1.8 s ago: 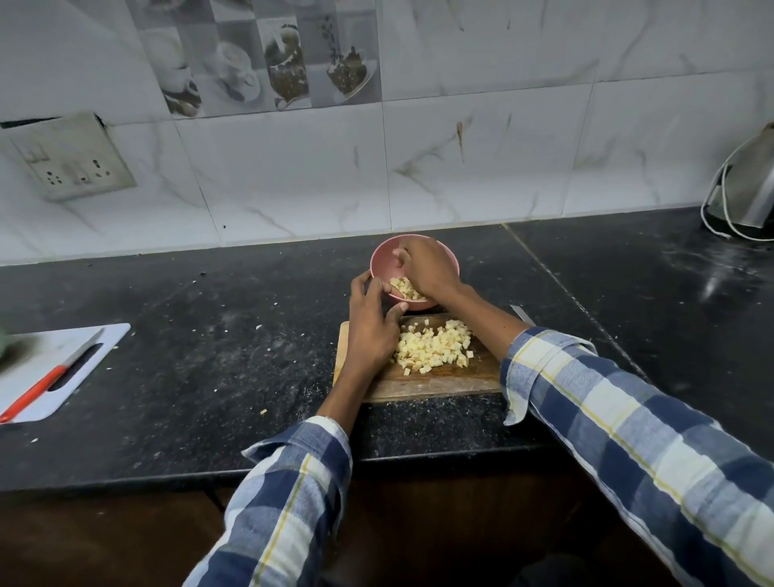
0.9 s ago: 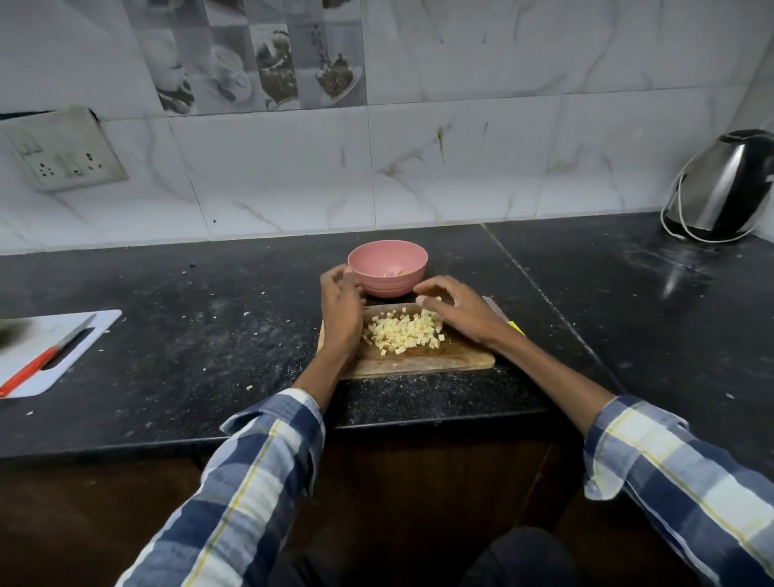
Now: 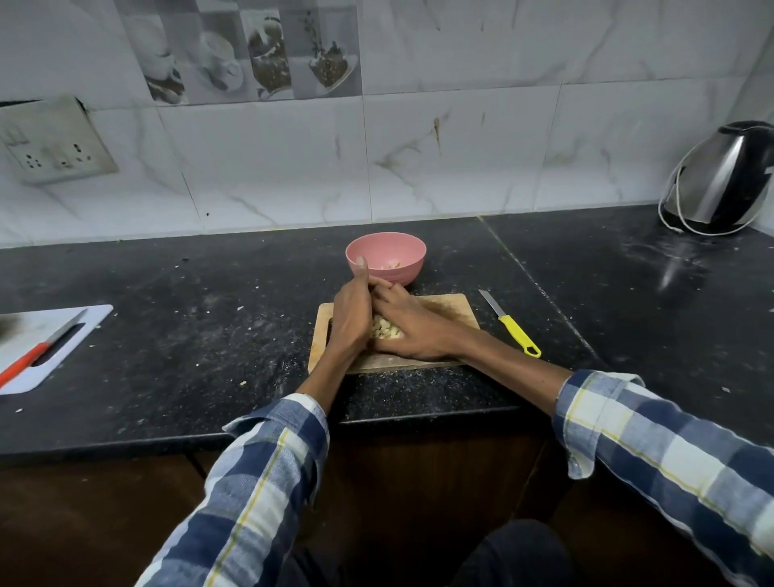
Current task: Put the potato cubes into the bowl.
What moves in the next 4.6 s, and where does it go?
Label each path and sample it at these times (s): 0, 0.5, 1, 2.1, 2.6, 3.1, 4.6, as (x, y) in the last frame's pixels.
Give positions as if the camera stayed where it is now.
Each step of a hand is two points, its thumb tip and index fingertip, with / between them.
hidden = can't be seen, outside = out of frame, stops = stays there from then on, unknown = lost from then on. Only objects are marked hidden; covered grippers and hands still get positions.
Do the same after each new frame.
potato cubes: (386, 327) (379, 330) (381, 304) (391, 239) (376, 272) (404, 328) (404, 328)
left hand: (358, 258)/(393, 289) (359, 263)/(392, 294) (343, 265)/(350, 274) (392, 293)/(376, 288) (390, 292)/(375, 289) (385, 291)/(375, 286) (383, 291)/(372, 287)
right hand: (365, 342)/(358, 296) (360, 331)/(364, 310) (364, 306)/(371, 317) (387, 211)/(382, 229) (366, 229)/(368, 252) (367, 224)/(368, 243) (374, 240)/(369, 235)

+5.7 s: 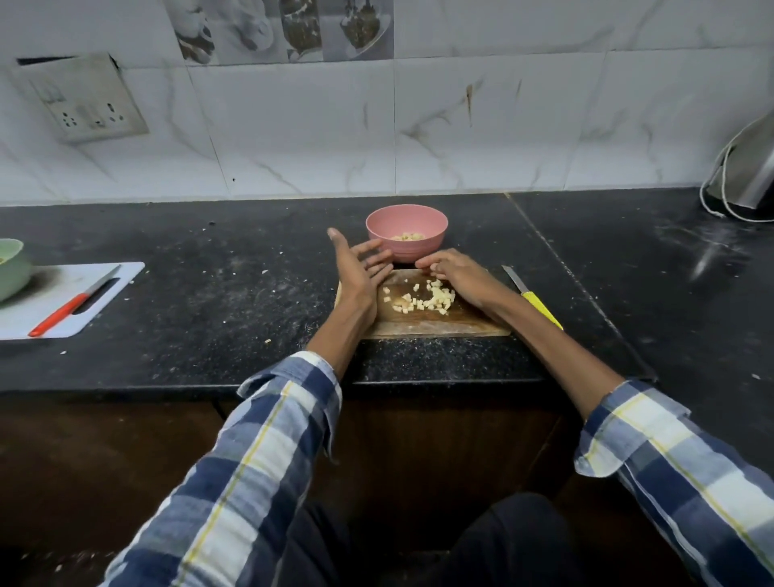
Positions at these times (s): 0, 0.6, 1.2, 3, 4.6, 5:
potato cubes: (423, 298) (420, 298) (418, 297) (383, 275) (370, 281) (365, 283)
left hand: (331, 232)/(384, 243) (370, 235)/(419, 251) (360, 234)/(408, 250) unknown
right hand: (434, 261)/(415, 269) (418, 266)/(395, 274) (418, 316)/(428, 275) (396, 262)/(381, 262) (426, 252)/(402, 255) (415, 287)/(390, 290)

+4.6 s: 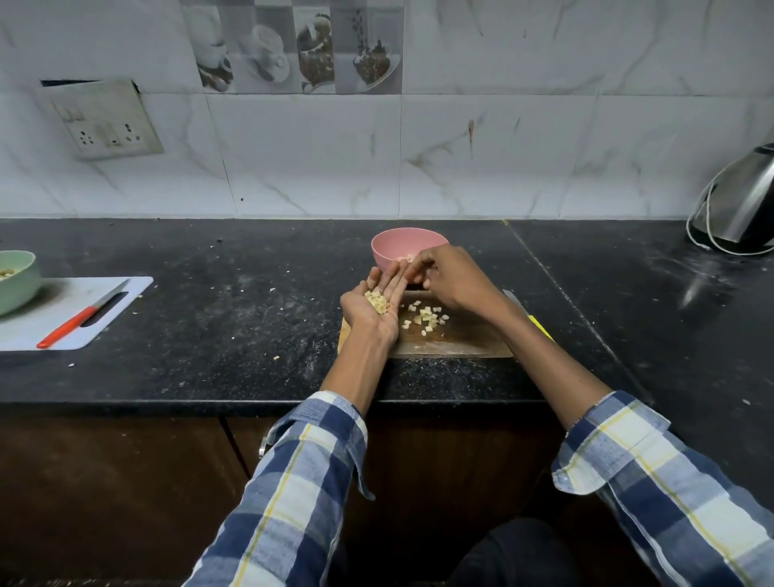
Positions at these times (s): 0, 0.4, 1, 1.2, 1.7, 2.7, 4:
left hand: (372, 286)/(384, 274) (372, 280)/(385, 266) (373, 281)/(391, 269) (373, 281)/(392, 268) (376, 285)/(402, 271) stops
right hand: (433, 275)/(409, 277) (421, 308)/(396, 310) (411, 340)/(422, 311) (401, 330)/(404, 318) (430, 294)/(429, 288) (406, 278)/(391, 275) (424, 344)/(431, 315)

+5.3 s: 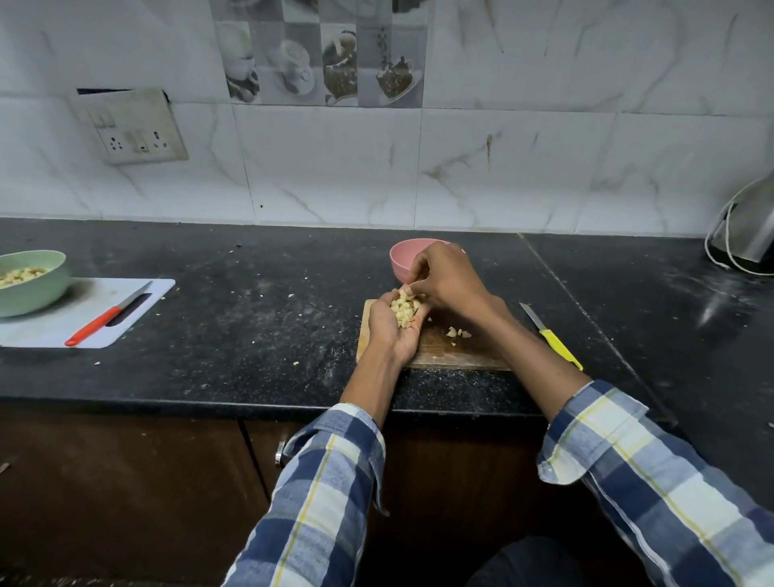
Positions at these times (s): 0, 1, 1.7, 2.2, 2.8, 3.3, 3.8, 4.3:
left hand: (402, 294)/(418, 283) (397, 293)/(421, 278) (399, 294)/(422, 282) (407, 296)/(433, 288) stops
right hand: (415, 291)/(413, 287) (471, 318)/(437, 328) (449, 339)/(449, 335) (459, 306)/(458, 300) (448, 283)/(449, 279) (464, 335)/(461, 329) (460, 333)/(452, 332) (489, 313)/(487, 309)

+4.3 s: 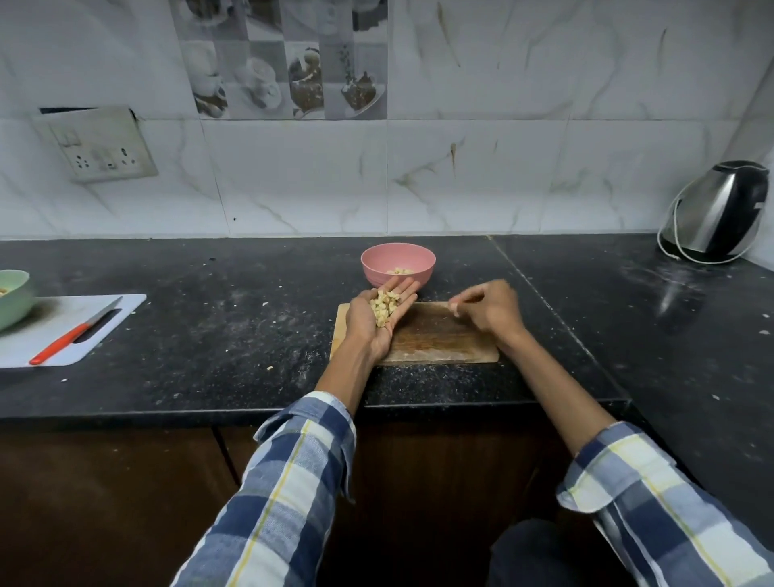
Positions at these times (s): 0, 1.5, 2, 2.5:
potato cubes: (385, 306) (395, 249) stops
left hand: (374, 297)/(398, 287) (362, 195)/(396, 226) (350, 177)/(387, 206) (347, 179)/(385, 200)
right hand: (457, 310)/(455, 306) (397, 255)/(401, 231) (401, 253)/(395, 212) (411, 263)/(404, 229)

